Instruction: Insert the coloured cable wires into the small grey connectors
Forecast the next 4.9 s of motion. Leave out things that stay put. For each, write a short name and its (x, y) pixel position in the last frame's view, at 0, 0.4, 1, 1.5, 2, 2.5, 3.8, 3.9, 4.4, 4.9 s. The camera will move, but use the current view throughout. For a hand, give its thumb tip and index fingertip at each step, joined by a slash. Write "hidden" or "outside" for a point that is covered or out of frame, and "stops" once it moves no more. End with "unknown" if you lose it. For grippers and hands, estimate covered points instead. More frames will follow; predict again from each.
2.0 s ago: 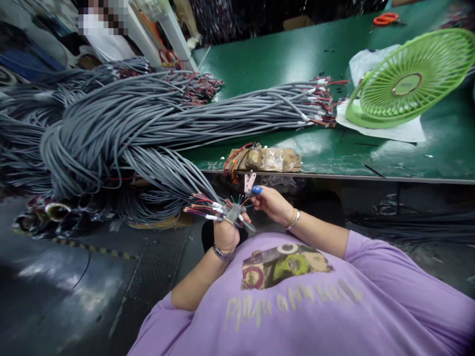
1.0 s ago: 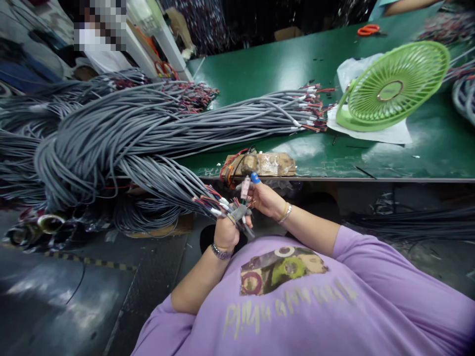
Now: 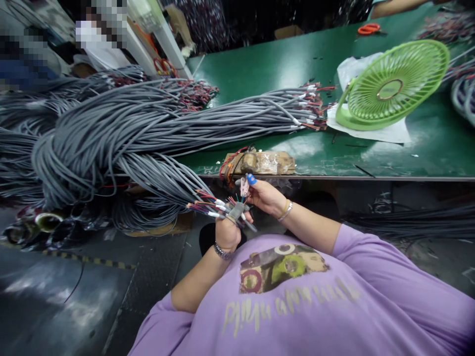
bunch of grey cables with coloured wire ends: (215, 205) (217, 205) (215, 206) (215, 207) (218, 207) (222, 211) (216, 212) (217, 210) (220, 208) (216, 211)
left hand: (241, 202)/(243, 210) (242, 204)/(244, 210) (238, 202)/(242, 211) (238, 203)/(242, 213) (240, 203)/(244, 210) (250, 214)/(250, 222) (241, 209)/(244, 215) (243, 207)/(245, 212) (246, 206)/(247, 216) (238, 208)/(242, 215)
right hand: (246, 172)/(243, 186) (248, 172)/(241, 186) (244, 177)/(242, 187) (248, 174)/(245, 187) (250, 169)/(241, 185) (246, 206)/(250, 206) (248, 189)/(249, 198) (250, 178)/(247, 192) (243, 203)/(248, 204) (244, 203)/(250, 205)

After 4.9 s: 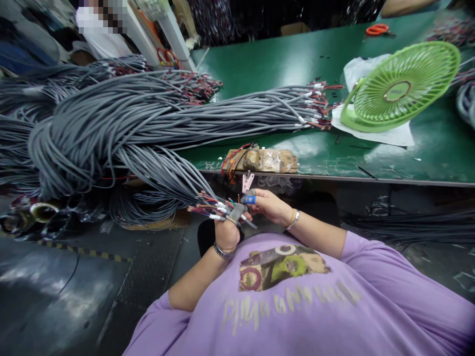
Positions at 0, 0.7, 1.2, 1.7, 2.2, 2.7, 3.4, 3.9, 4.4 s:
bunch of grey cables with coloured wire ends: (217, 207) (214, 206) (218, 198) (220, 200) (215, 202) (219, 201) (216, 208) (220, 219) (209, 217)
left hand: (240, 204)/(243, 212) (239, 205)/(241, 211) (243, 197)/(245, 205) (246, 199)/(247, 207) (240, 199)/(243, 205) (242, 198)/(244, 205) (245, 209)/(245, 202) (254, 222)/(250, 208) (238, 223)/(234, 207)
right hand: (246, 200)/(252, 202) (247, 199)/(251, 200) (251, 167)/(241, 182) (252, 167)/(243, 183) (251, 174)/(246, 186) (250, 167)/(243, 180) (261, 183)/(259, 187) (243, 226)/(246, 219) (234, 233)/(241, 225)

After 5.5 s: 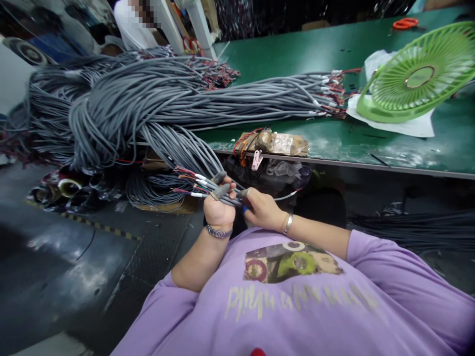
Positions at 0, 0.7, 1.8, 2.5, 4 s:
bunch of grey cables with coloured wire ends: (208, 183) (190, 182) (229, 187) (226, 184) (233, 185)
single grey cable: (282, 198) (250, 199) hidden hidden hidden
left hand: (228, 185)/(221, 178) (212, 183)/(208, 176) (251, 187)/(250, 191) (251, 185)/(249, 191) (256, 189)/(253, 198)
right hand: (247, 209)/(244, 203) (259, 200)/(257, 200) (256, 185)/(259, 185) (251, 184)/(258, 186) (251, 184)/(255, 186)

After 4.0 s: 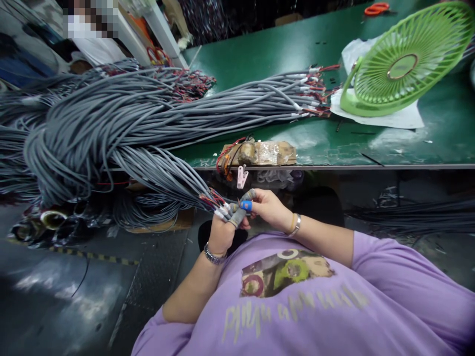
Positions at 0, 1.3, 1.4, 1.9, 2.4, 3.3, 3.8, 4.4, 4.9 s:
bunch of grey cables with coloured wire ends: (220, 208) (209, 211) (209, 211) (205, 203) (210, 190) (213, 198) (210, 194) (212, 195) (205, 196)
left hand: (246, 209)/(245, 218) (235, 208)/(235, 216) (235, 208)/(236, 216) (233, 203)/(231, 211) (239, 197)/(238, 204) (241, 202)/(241, 210) (239, 197)/(238, 203) (241, 198)/(239, 205) (235, 196)/(235, 203)
right hand: (239, 206)/(245, 205) (235, 206)/(241, 205) (235, 206)/(242, 206) (250, 190)/(251, 197) (246, 167)/(244, 183) (249, 161)/(237, 177) (249, 165)/(244, 182) (250, 160)/(239, 176) (244, 170)/(241, 180)

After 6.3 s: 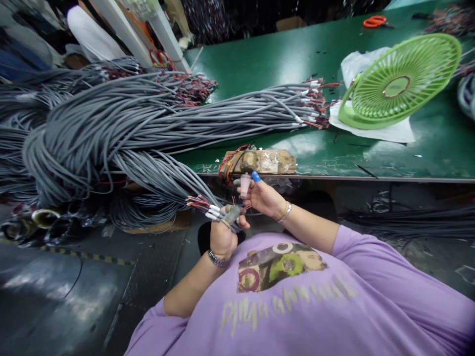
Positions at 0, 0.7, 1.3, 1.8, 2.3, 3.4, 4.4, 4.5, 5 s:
bunch of grey cables with coloured wire ends: (211, 208) (215, 204) (215, 206) (212, 208) (213, 206) (213, 212) (221, 212) stops
left hand: (237, 207)/(238, 214) (242, 201)/(239, 206) (241, 201)/(240, 207) (238, 205)/(238, 210) (239, 201)/(238, 206) (239, 207)/(241, 214) (248, 210)/(246, 216) (246, 209)/(244, 214) (247, 211)/(247, 217)
right hand: (250, 172)/(240, 184) (248, 169)/(241, 184) (250, 168)/(242, 182) (246, 178)/(239, 185) (250, 169)/(239, 182) (248, 183)/(244, 194) (252, 214)/(251, 207) (250, 206)/(250, 207) (246, 208)/(250, 208)

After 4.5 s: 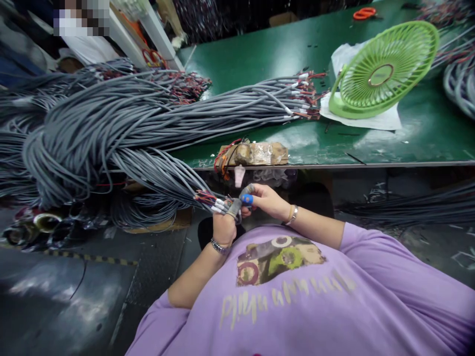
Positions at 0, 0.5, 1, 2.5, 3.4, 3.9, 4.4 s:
bunch of grey cables with coloured wire ends: (217, 204) (217, 203) (213, 205) (210, 193) stops
right hand: (244, 196)/(245, 198) (240, 198)/(245, 199) (237, 198)/(241, 200) (239, 165)/(232, 180) (236, 173)/(237, 181) (242, 166)/(234, 180) (244, 163)/(234, 178)

